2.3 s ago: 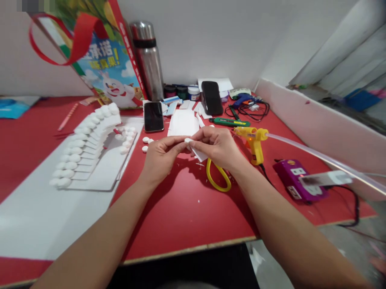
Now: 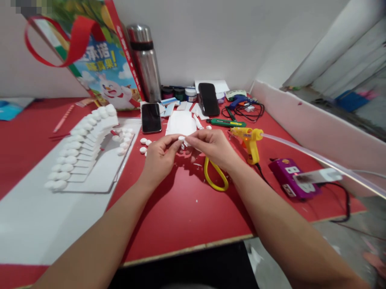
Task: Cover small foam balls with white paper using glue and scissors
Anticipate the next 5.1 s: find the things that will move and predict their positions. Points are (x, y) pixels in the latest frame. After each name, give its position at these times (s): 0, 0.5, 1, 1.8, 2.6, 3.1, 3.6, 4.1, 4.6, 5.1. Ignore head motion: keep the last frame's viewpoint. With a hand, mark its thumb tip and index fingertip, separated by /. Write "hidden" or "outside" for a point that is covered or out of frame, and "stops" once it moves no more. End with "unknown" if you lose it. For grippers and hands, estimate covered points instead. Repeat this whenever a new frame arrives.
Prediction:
small piece of white paper: (185, 143) (191, 150) (184, 142) (186, 142) (196, 149) (195, 148) (187, 144) (187, 143) (186, 144) (191, 143)
right hand: (186, 134)/(188, 145) (181, 140)/(185, 151) (187, 141)/(187, 148) (190, 141)/(190, 137) (190, 141)/(185, 143) (188, 141)/(187, 146) (180, 141)/(190, 146) (186, 141)/(189, 148) stops

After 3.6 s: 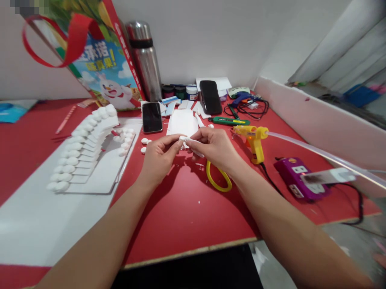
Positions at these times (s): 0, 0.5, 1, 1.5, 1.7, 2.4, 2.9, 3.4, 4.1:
right hand: (181, 141)/(191, 146) (187, 140)/(191, 148) (185, 143)/(190, 146) (187, 142)/(191, 147) (188, 142)/(190, 148) (188, 134)/(190, 143) (191, 134)/(181, 139) (189, 137)/(186, 142) (189, 140)/(192, 146)

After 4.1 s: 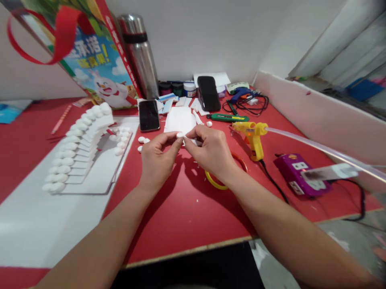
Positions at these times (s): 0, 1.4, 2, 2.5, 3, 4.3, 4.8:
small piece of white paper: (189, 140) (185, 138) (182, 138) (181, 138) (183, 141) (184, 140) (183, 138)

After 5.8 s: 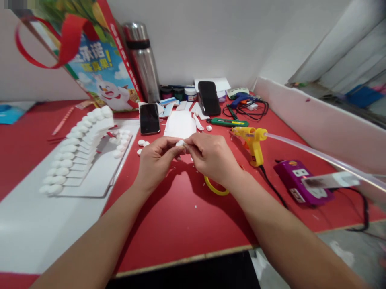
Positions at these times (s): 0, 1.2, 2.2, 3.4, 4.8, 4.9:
yellow hot glue gun: (252, 140) (252, 140) (252, 140) (252, 140) (212, 144) (212, 144)
left hand: (183, 145)/(184, 143) (183, 148)/(187, 141) (176, 147)/(180, 146) (187, 149)/(184, 147) (181, 142)/(177, 140) (181, 142)/(177, 140)
right hand: (188, 145)/(187, 151) (186, 144)/(186, 150) (192, 128)/(192, 141) (236, 166)/(240, 175) (204, 151)/(205, 162) (203, 151)/(207, 164)

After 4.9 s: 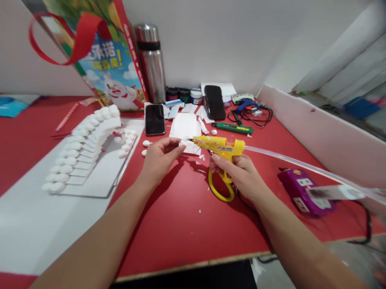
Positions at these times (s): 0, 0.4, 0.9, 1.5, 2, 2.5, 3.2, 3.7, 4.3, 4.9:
small piece of white paper: (185, 143) (186, 144) (187, 144) (187, 144) (186, 143) (187, 144) (185, 143) (187, 146) (188, 145) (192, 146)
yellow hot glue gun: (222, 150) (221, 151) (221, 151) (222, 150) (224, 150) (220, 152) (228, 149) (220, 153) (225, 147) (250, 143)
right hand: (211, 156)/(213, 169) (210, 157)/(213, 171) (211, 158)/(216, 173) (212, 157)/(218, 172) (214, 157)/(219, 173) (211, 159)/(213, 172) (216, 156)/(219, 172) (210, 159)/(215, 173) (216, 153)/(219, 168) (238, 148)/(244, 153)

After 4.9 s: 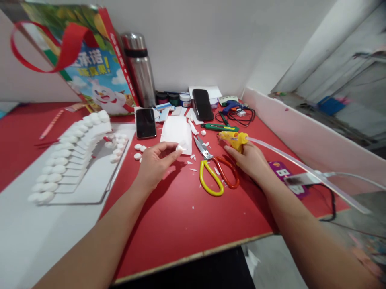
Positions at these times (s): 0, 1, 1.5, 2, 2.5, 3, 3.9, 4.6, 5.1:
left hand: (183, 150)/(179, 146) (187, 153)/(187, 151) (188, 154)/(187, 151) (188, 152)/(185, 152) (187, 152)/(184, 152) (186, 151)/(182, 152) (184, 151)/(180, 153) (183, 149)/(178, 148) (185, 152)/(182, 147)
right hand: (226, 146)/(231, 150) (191, 145)/(185, 148) (190, 147)/(184, 149) (189, 149)/(183, 154) (188, 150)/(183, 156) (189, 152)/(179, 155) (186, 157)/(177, 150) (189, 153)/(177, 148) (189, 146)/(192, 145)

